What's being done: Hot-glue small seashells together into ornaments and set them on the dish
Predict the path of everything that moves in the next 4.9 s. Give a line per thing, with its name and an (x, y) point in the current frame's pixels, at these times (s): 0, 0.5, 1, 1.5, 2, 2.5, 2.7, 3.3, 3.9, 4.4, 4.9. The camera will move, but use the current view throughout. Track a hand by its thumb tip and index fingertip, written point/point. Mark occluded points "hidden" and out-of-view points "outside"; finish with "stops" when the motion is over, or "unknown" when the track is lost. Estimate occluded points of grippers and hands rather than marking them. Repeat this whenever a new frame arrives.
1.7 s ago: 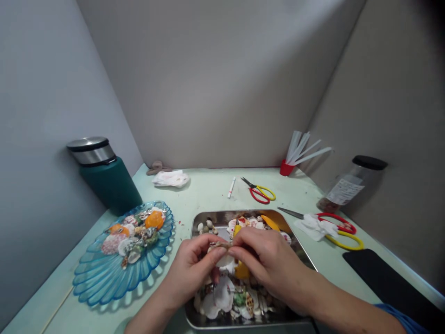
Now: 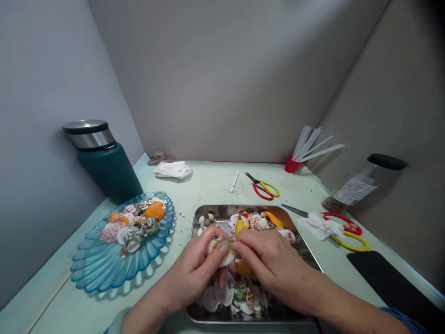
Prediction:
purple-speckled scallop shell: (222, 252) (222, 253) (222, 252) (222, 250) (225, 248) (227, 245) (227, 247) (225, 242) (225, 244) stops
left hand: (228, 247)/(231, 251) (228, 246)/(230, 255) (228, 242)/(229, 250) (226, 240)/(228, 247) (225, 238)/(229, 246) (226, 237)/(230, 244) (225, 238)/(230, 244) (224, 237)/(230, 231) (225, 240)/(234, 233) (226, 242)/(235, 236) (226, 240)/(234, 231)
right hand: (235, 244)/(247, 262) (232, 243)/(246, 263) (234, 240)/(246, 261) (233, 244)/(243, 259) (260, 233)/(251, 244) (259, 233)/(251, 245) (253, 230)/(242, 234) (242, 238)/(239, 244) (243, 243)/(239, 248) (242, 240)/(244, 251) (238, 239)/(249, 253)

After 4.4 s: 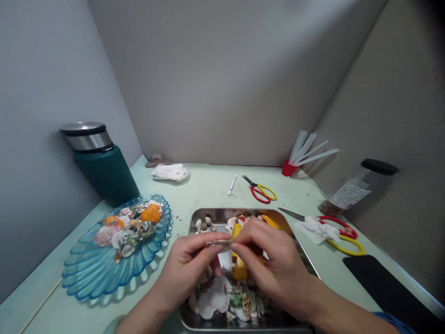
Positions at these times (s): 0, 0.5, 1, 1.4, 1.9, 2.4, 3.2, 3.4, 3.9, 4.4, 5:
right hand: (239, 244)/(240, 255) (235, 243)/(245, 258) (235, 243)/(245, 257) (234, 243)/(244, 257) (235, 243)/(243, 257) (237, 244)/(239, 255) (236, 247)/(238, 256) (236, 248)/(238, 258) (236, 244)/(239, 256) (236, 248)/(222, 240) (235, 253)/(223, 245)

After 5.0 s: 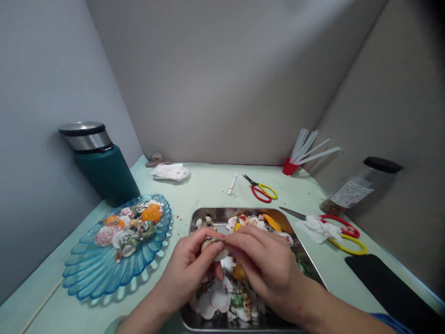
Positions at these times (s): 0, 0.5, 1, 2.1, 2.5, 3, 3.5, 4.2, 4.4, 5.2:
purple-speckled scallop shell: (217, 250) (220, 252) (219, 253) (227, 242) (226, 240) stops
left hand: (221, 243)/(225, 241) (223, 242)/(228, 235) (221, 240)/(228, 245) (227, 256)/(227, 223) (228, 254)/(226, 221) (230, 256)/(226, 223) (229, 256)/(227, 220) (227, 254)/(227, 217) (227, 255)/(231, 223) (227, 253)/(234, 222)
right hand: (236, 253)/(223, 245) (236, 245)/(226, 240) (234, 247)/(226, 245) (238, 242)/(228, 232) (234, 244)/(227, 222) (228, 253)/(226, 222) (229, 253)/(228, 223) (229, 252)/(231, 218) stops

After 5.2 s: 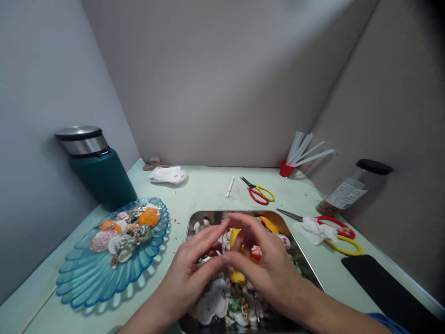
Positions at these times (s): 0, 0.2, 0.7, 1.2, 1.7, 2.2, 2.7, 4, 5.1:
purple-speckled scallop shell: (225, 241) (223, 241) (218, 247) (220, 251) (220, 252) (221, 252) (220, 251) (218, 252) (216, 247)
left hand: (224, 257)/(230, 225) (218, 253)/(223, 222) (211, 237)/(222, 229) (220, 244)/(223, 235) (220, 245)/(221, 239) (220, 246)/(222, 243) (217, 244)/(222, 246) (216, 239)/(219, 243) (225, 269)/(216, 225)
right hand: (226, 256)/(229, 220) (227, 254)/(229, 220) (235, 240)/(228, 233) (236, 242)/(230, 243) (236, 241)/(231, 246) (237, 242)/(232, 246) (235, 242)/(231, 246) (231, 242)/(228, 244) (237, 235)/(233, 222)

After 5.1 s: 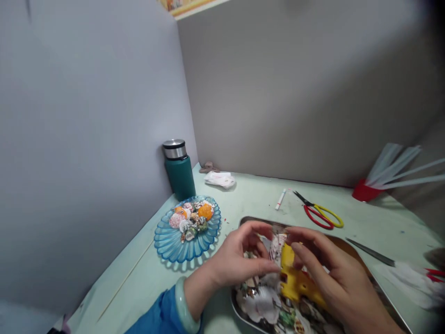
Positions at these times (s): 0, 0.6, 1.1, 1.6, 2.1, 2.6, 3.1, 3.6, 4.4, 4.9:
purple-speckled scallop shell: (274, 250) (191, 212) (179, 220) (178, 220) (199, 220) (205, 223) stops
white scallop shell: (265, 302) (265, 302) (265, 302) (265, 302) (265, 302) (265, 302) (265, 302) (265, 302) (269, 298) (270, 264)
small metal hair clip: hidden (290, 247) (283, 244) (280, 243) (279, 243) (283, 244) (289, 241) (293, 242) (287, 242) (282, 253)
left hand: (283, 273)/(272, 231) (195, 217)/(185, 207) (183, 224)/(176, 219) (182, 222)/(174, 218) (205, 224)/(196, 221) (207, 226)/(200, 221) (252, 253)/(250, 258) (263, 289)/(266, 297) (271, 302)/(274, 307) (270, 252)/(265, 245)
right hand: (295, 247)/(289, 233) (298, 252)/(289, 242) (296, 254)/(284, 246) (295, 254)/(285, 252) (294, 256)/(284, 255) (294, 253)/(285, 256) (305, 245)/(297, 247) (302, 244)/(295, 246) (296, 246)/(290, 247) (282, 264)/(289, 263)

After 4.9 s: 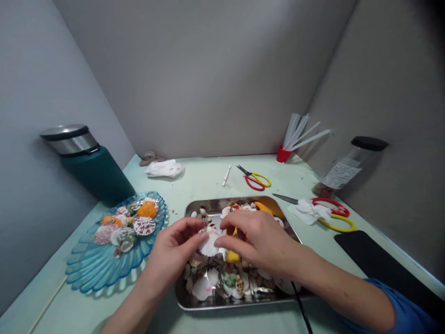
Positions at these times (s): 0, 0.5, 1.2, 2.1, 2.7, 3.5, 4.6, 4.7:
white scallop shell: (211, 243) (216, 241) (216, 245) (217, 244) (214, 240) (213, 242) (198, 226) (198, 226)
small metal hair clip: (218, 229) (217, 227) (216, 232) (212, 230) (213, 225) (210, 230) (197, 219) (197, 219)
yellow hot glue gun: (235, 250) (235, 250) (235, 250) (235, 250) (235, 250) (235, 250) (253, 215) (256, 196)
left hand: (209, 233)/(206, 226) (207, 233)/(209, 227) (211, 237)/(212, 235) (212, 235)/(213, 227) (211, 231)/(206, 230) (213, 232)/(211, 226) (198, 221)/(199, 213) (197, 220)/(198, 213)
right hand: (217, 240)/(225, 236) (224, 233)/(226, 240) (219, 238)/(221, 238) (223, 229)/(219, 231) (225, 227)/(221, 230) (221, 232)/(221, 233) (260, 222)/(252, 214) (257, 211)/(250, 202)

